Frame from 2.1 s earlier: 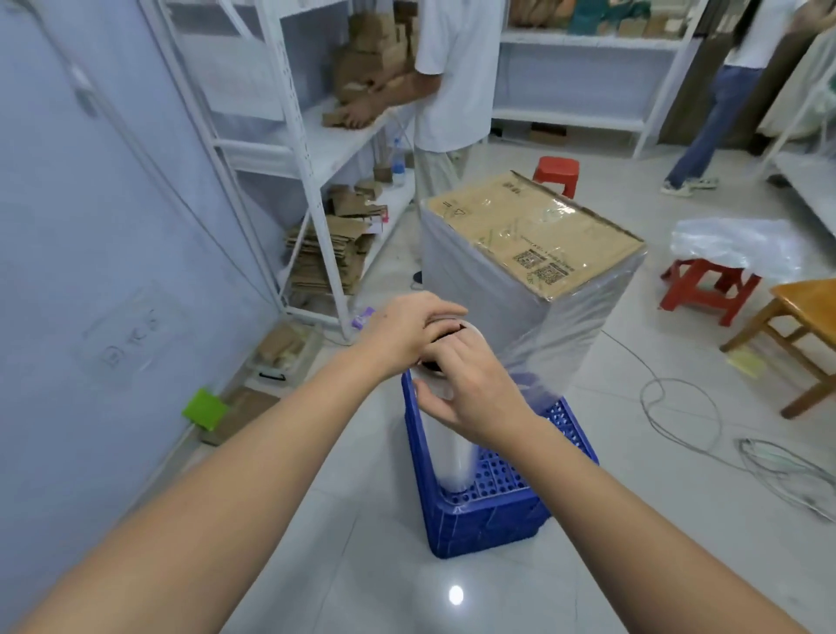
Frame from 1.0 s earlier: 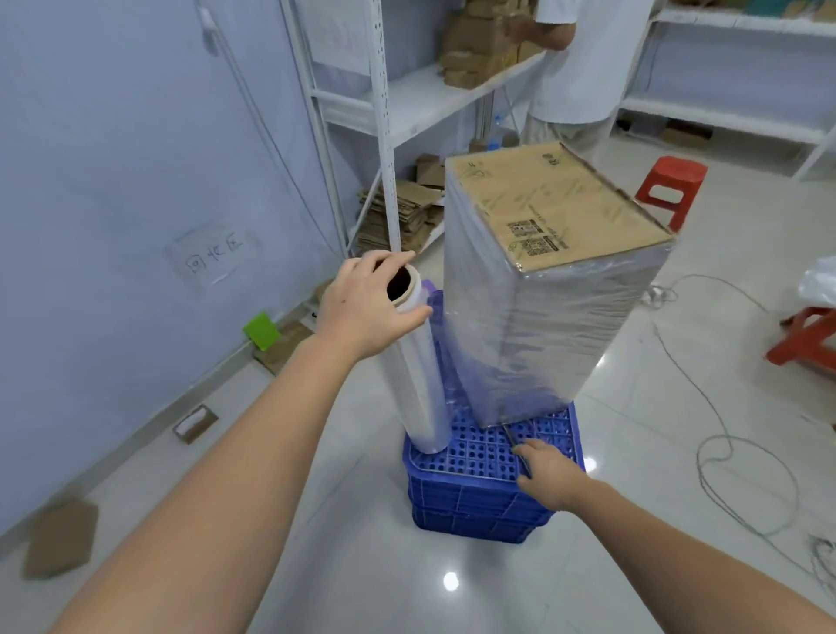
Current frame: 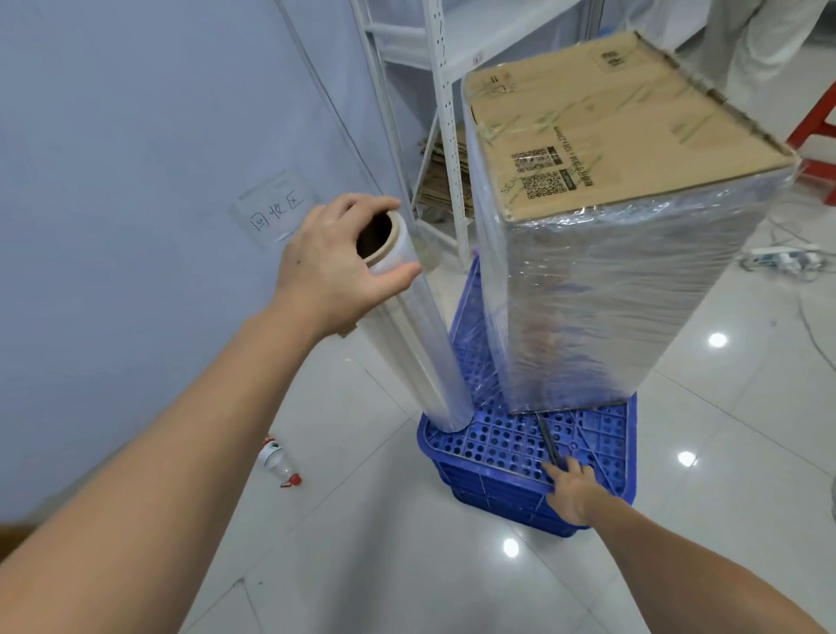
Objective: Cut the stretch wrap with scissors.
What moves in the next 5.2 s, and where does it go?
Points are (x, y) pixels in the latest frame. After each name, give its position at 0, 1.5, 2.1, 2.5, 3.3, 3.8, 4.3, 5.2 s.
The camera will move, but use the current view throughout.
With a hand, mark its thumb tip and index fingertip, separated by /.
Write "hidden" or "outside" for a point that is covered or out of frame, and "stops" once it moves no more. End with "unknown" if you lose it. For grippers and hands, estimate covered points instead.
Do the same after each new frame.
roll of clear stretch wrap: (417, 340) (377, 367) (379, 358) (384, 351) (369, 351) stops
black scissors: (550, 443) (486, 425) (487, 361) (457, 301) (431, 294) (421, 296) (417, 298) (423, 311)
left hand: (415, 261)/(396, 203) (383, 287)/(362, 212) (415, 259)/(410, 254) (414, 248)/(413, 262) (403, 250)/(397, 264) (402, 259)/(401, 262) (395, 251)/(399, 258) (400, 251)/(396, 263)
right hand: (549, 489)/(547, 457) (484, 475)/(473, 458) (490, 388)/(493, 425) (450, 324)/(466, 359) (428, 316)/(437, 360) (412, 313)/(435, 361) (407, 311)/(429, 352) (414, 331)/(441, 360)

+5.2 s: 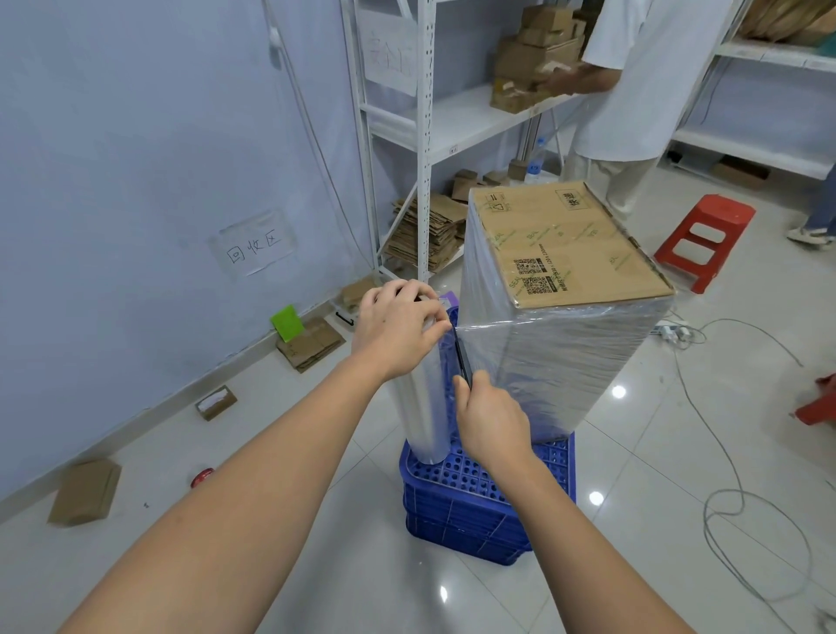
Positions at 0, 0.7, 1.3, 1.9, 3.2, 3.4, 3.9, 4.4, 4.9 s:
roll of clear stretch wrap: (419, 390) (417, 390) (410, 393) (402, 393) (389, 392) (389, 392) (386, 393) (394, 386) (395, 381)
black scissors: (464, 362) (456, 372) (452, 384) (441, 378) (426, 389) (425, 393) (427, 400) (437, 408) (437, 405)
left hand: (449, 319)/(442, 326) (440, 319)/(432, 326) (432, 324)/(425, 330) (415, 347)/(405, 336) (390, 344)/(383, 341) (389, 345)/(384, 342) (390, 345)/(384, 343) (404, 336)/(398, 334) (398, 329)/(394, 326)
right hand: (459, 376)/(473, 397) (455, 388)/(470, 406) (450, 399)/(465, 412) (441, 391)/(457, 403) (427, 407)/(441, 416) (425, 411)/(441, 420) (429, 419)/(443, 426) (440, 427)/(454, 431) (438, 423)/(450, 428)

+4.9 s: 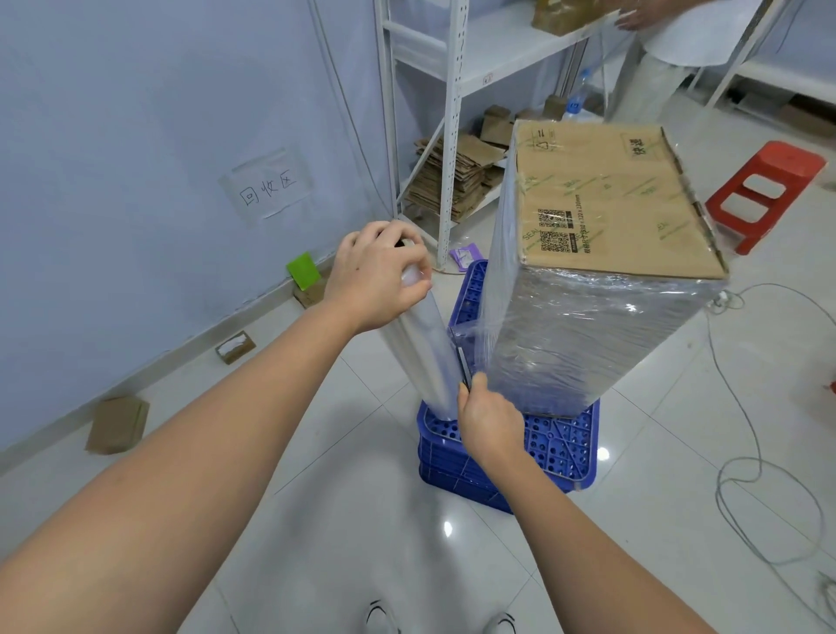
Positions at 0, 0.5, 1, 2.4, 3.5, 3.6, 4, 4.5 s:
roll of clear stretch wrap: (422, 340) (428, 336) (408, 338) (409, 332) (404, 336) (406, 336) (408, 331) (411, 326)
black scissors: (464, 366) (469, 362) (455, 358) (458, 343) (459, 373) (465, 388) (458, 376) (467, 370)
left hand: (427, 283)/(423, 280) (439, 273)/(435, 271) (416, 279)/(411, 275) (420, 270)/(417, 270) (404, 277)/(401, 275) (404, 277)/(402, 275) (406, 271)/(403, 270) (411, 264)/(408, 260)
right hand: (464, 385)/(476, 391) (469, 382)/(480, 392) (453, 372)/(465, 386) (457, 355)/(469, 366) (459, 389)/(471, 393) (464, 407)/(477, 411) (458, 398)/(470, 397) (466, 385)/(477, 392)

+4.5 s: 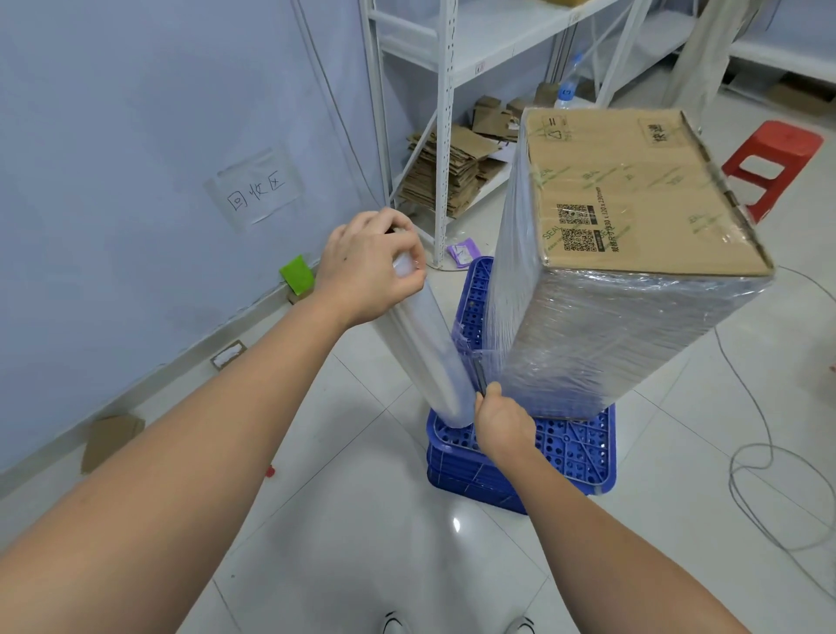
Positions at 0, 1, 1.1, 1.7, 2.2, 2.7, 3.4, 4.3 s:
roll of clear stretch wrap: (423, 340) (427, 333) (424, 333) (402, 339) (407, 333) (409, 331) (407, 329) (418, 332)
black scissors: (481, 379) (481, 383) (481, 386) (479, 394) (482, 396) (499, 438) (497, 419) (490, 408)
left hand: (420, 272)/(417, 268) (438, 264)/(433, 261) (429, 261)/(424, 260) (383, 266)/(379, 265) (381, 258)/(376, 258) (386, 254)/(380, 252) (389, 253)/(384, 252) (410, 257)/(403, 254)
right hand: (481, 396)/(492, 402) (481, 401)/(492, 406) (481, 401)/(490, 407) (478, 405)/(488, 410) (482, 411)/(492, 419) (500, 454)/(509, 462) (498, 433)/(507, 439) (494, 426)/(499, 427)

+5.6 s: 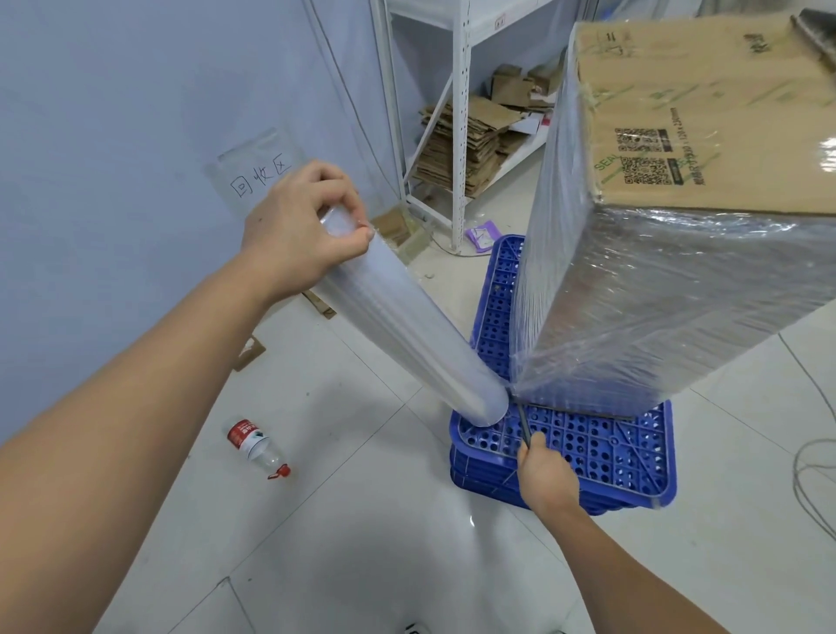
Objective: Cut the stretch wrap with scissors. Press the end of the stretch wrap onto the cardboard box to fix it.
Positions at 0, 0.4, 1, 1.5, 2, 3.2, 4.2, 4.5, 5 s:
roll of clear stretch wrap: (405, 323) (407, 321) (405, 321) (396, 326) (401, 330) (433, 332) (523, 333) (539, 342) (563, 372)
black scissors: (525, 426) (518, 415) (515, 413) (518, 416) (541, 442) (577, 469) (597, 447) (601, 451) (617, 465)
left hand: (370, 227)/(362, 226) (380, 223)/(371, 221) (375, 223)/(370, 213) (361, 229)/(354, 222) (370, 232)/(364, 228) (413, 234)/(402, 229) (528, 236)/(520, 228) (547, 251)/(537, 244) (606, 255)/(585, 250)
right hand: (525, 444)/(536, 452) (519, 432)/(527, 434) (519, 437)/(524, 431) (534, 453)/(534, 436) (559, 480)/(559, 456) (579, 481)/(592, 492) (617, 469)/(618, 449) (625, 467)/(624, 450) (621, 422)/(620, 401)

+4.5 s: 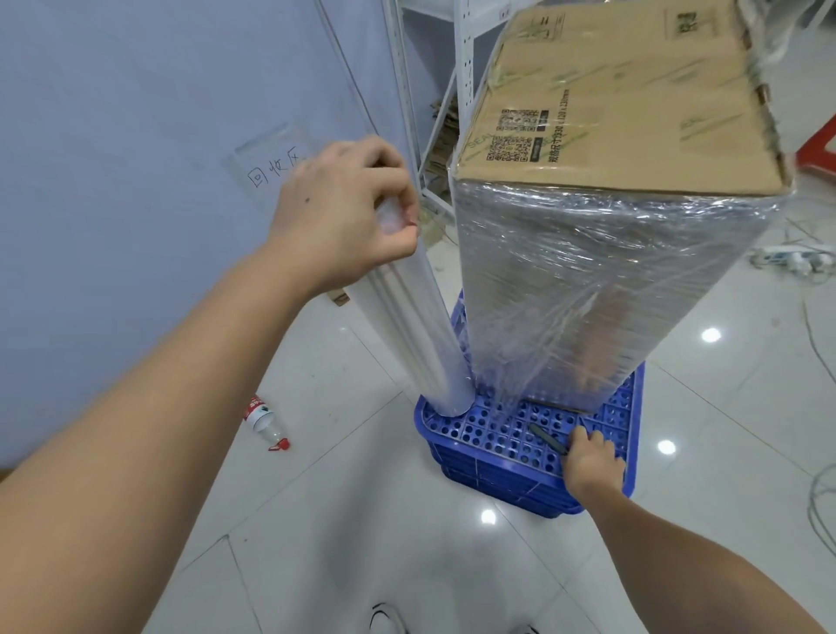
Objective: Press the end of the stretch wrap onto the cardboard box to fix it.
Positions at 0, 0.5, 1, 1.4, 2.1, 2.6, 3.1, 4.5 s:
roll of clear stretch wrap: (409, 311) (424, 338) (409, 357) (380, 358) (310, 359) (212, 388) (219, 346) (388, 307)
left hand: (412, 225)/(408, 219) (463, 229)/(450, 225) (462, 247)/(454, 194) (421, 245)/(427, 213) (333, 274)/(339, 194) (246, 313)/(244, 247) (255, 257)/(262, 189) (444, 208)/(450, 147)
right hand: (574, 459)/(576, 442) (535, 404)/(541, 385) (427, 324)/(469, 247) (352, 315)/(406, 216) (278, 327)/(313, 206) (190, 366)/(224, 264) (200, 307)/(241, 214) (421, 276)/(449, 178)

